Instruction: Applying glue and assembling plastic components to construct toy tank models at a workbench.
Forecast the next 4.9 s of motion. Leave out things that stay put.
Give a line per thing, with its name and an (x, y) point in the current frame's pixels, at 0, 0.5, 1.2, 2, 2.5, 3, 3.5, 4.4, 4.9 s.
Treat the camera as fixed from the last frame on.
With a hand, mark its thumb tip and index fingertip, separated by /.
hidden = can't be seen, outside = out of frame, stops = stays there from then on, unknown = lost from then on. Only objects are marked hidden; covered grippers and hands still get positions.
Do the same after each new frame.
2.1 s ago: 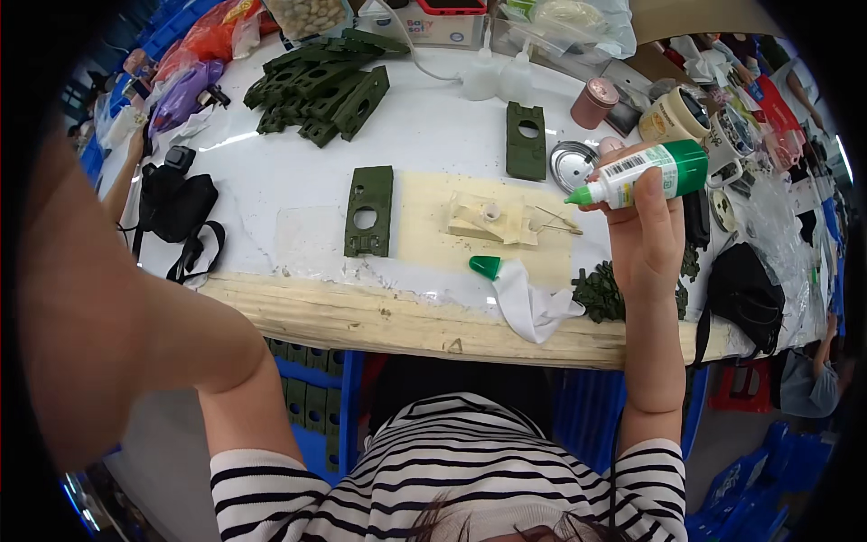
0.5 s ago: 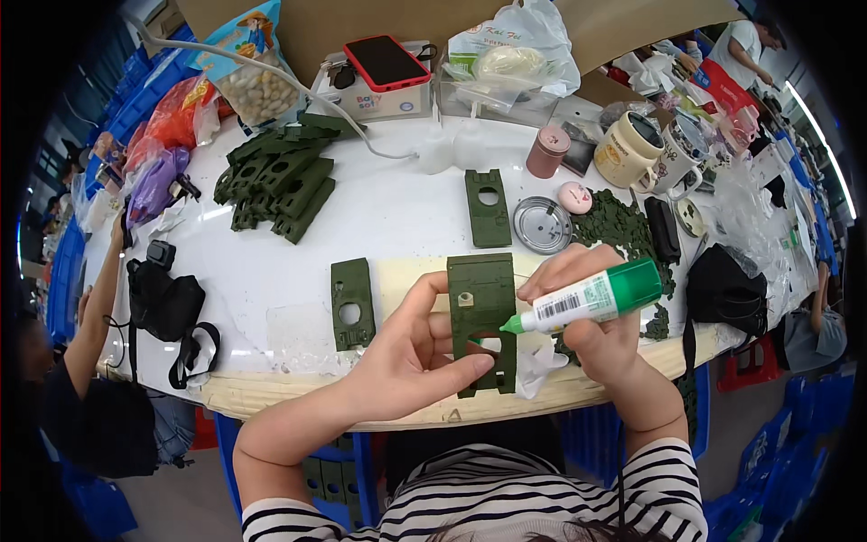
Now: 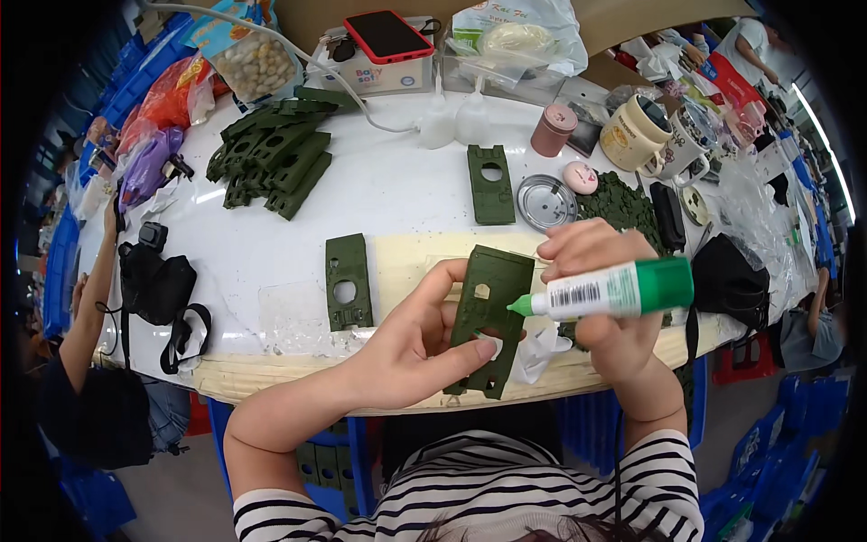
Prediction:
white and green glue bottle: (610, 291) (574, 272) (569, 276) (569, 277) (570, 275) (571, 275) (575, 272) (584, 267) (575, 279)
right hand: (590, 356)/(582, 270) (554, 303)/(536, 273) stops

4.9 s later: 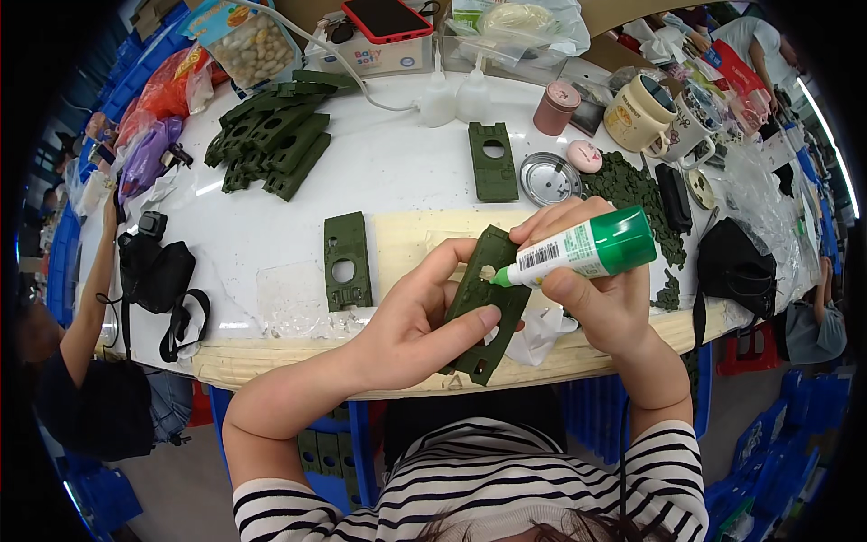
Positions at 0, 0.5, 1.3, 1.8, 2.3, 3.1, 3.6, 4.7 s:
green plastic tank hull plate: (486, 304) (486, 304) (473, 235) (476, 226) stops
left hand: (491, 313)/(503, 253) (491, 313)/(503, 253) (476, 294)/(452, 187) (468, 270)/(457, 191) (468, 266)/(453, 188) (466, 268)/(460, 192) (464, 266)/(450, 188) (462, 263)/(452, 188)

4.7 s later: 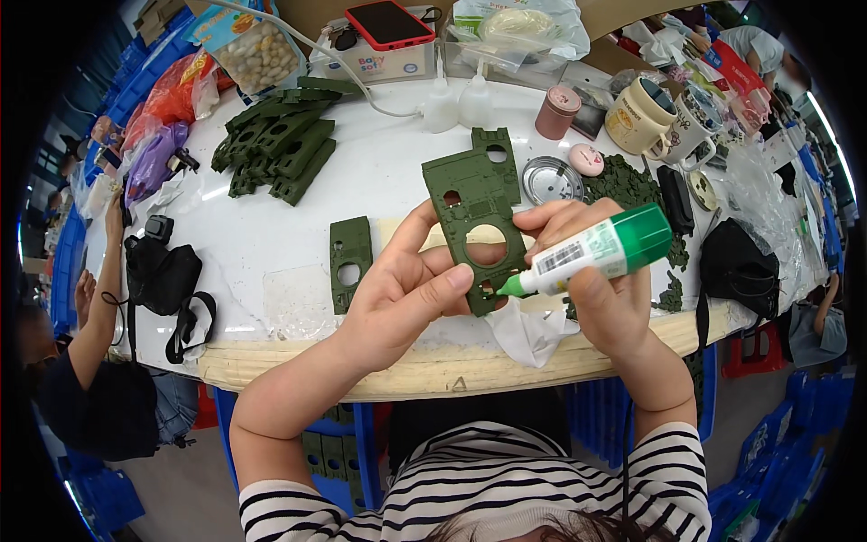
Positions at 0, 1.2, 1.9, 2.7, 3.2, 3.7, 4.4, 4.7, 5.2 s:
white and green glue bottle: (592, 252) (601, 242) (600, 245) (609, 231) (600, 237) (596, 238) (608, 236) (608, 236) (639, 227)
green plastic tank hull plate: (474, 228) (464, 225) (462, 223) (461, 223) (279, 263) (329, 275) stops
green plastic tank hull plate: (329, 85) (329, 85) (329, 85) (329, 85) (329, 85) (329, 85) (335, 94) (334, 73) (344, 141)
left hand: (464, 265)/(455, 192) (452, 262)/(445, 188) (447, 260)/(445, 189) (446, 260)/(444, 187) (269, 275)/(278, 249) (301, 260)/(294, 248) (321, 98)/(326, 79) (311, 96)/(315, 72) (361, 179)/(325, 122)
right hand: (586, 284)/(551, 244) (561, 273)/(548, 233) (562, 275)/(547, 234) (605, 247)/(569, 225) (595, 249)/(565, 222) (586, 260)/(558, 223) (604, 253)/(572, 236) (587, 264)/(569, 223) (660, 246)/(598, 225)

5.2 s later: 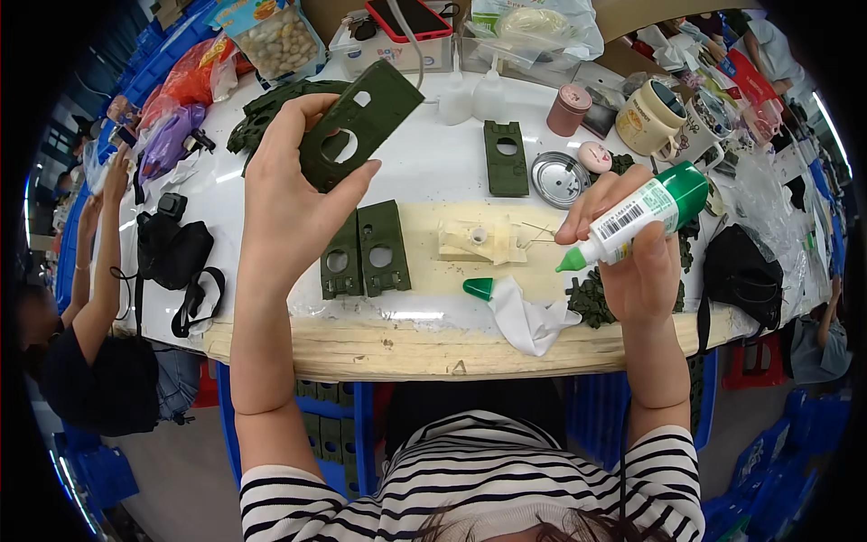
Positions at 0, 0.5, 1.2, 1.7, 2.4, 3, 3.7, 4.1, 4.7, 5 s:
green plastic tank hull plate: (359, 123) (312, 158) (317, 171) stops
left hand: (373, 162)/(341, 107) (299, 160)/(273, 133) outside outside outside outside outside outside (494, 541)/outside outside/(441, 541)
right hand: (656, 233)/(599, 214) (650, 233)/(592, 213) (677, 221)/(604, 210) (677, 222)/(608, 208) (678, 217)/(607, 202) (671, 224)/(606, 206) (665, 227)/(599, 211) (666, 226)/(603, 215) (646, 222)/(595, 203) (647, 221)/(596, 206)

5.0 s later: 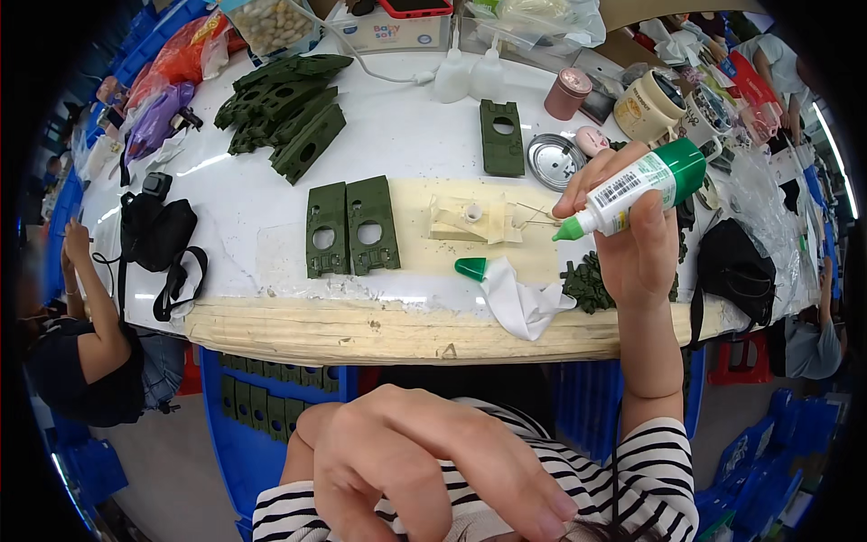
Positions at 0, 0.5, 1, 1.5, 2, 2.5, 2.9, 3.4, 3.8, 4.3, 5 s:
white and green glue bottle: (635, 190) (633, 190) (631, 195) (629, 194) (622, 181) (754, 325) (626, 223) (585, 202) (575, 210) stops
green plastic tank hull plate: (309, 141) (309, 141) (309, 141) (309, 141) (312, 140) (461, 163) (484, 242) (488, 267) stops
left hand: outside/(442, 540) outside unknown
right hand: (655, 200)/(600, 184) (658, 201)/(601, 183) (654, 208)/(594, 189) (645, 211)/(593, 182) (639, 193)/(608, 166) (679, 351)/(708, 245) (598, 275)/(587, 198) (562, 226)/(545, 201) (530, 242)/(536, 201) (545, 232)/(539, 205) (544, 236)/(539, 204)

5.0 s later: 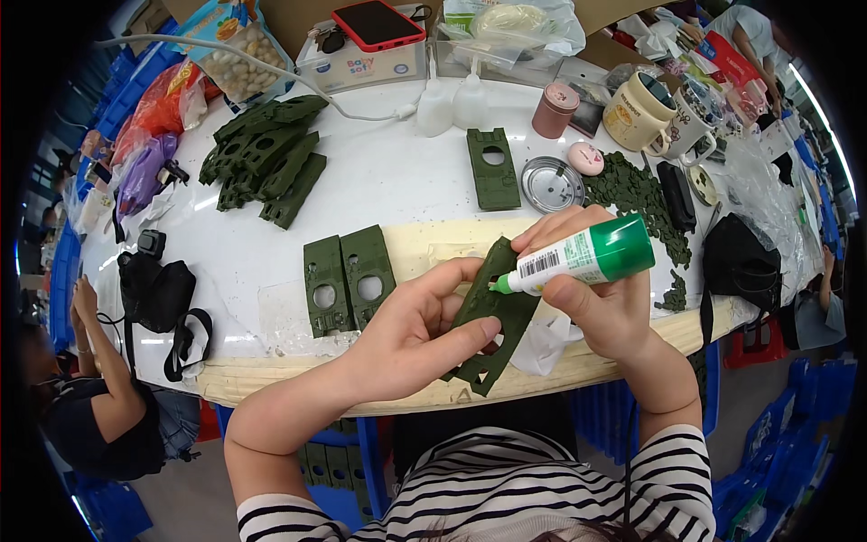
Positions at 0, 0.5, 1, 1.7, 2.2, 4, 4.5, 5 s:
white and green glue bottle: (578, 256) (585, 251) (584, 253) (605, 236) (577, 292) (568, 292) (568, 294) (582, 281)
green plastic tank hull plate: (492, 314) (492, 314) (491, 312) (488, 308) (475, 250) hidden (474, 251) (474, 251)
right hand: (548, 292)/(539, 250) (561, 284)/(544, 250) (540, 292)/(539, 246) (606, 258)/(567, 232) (528, 345)/(529, 289) (520, 349)/(521, 294) (515, 347)/(523, 298) (537, 336)/(539, 282)

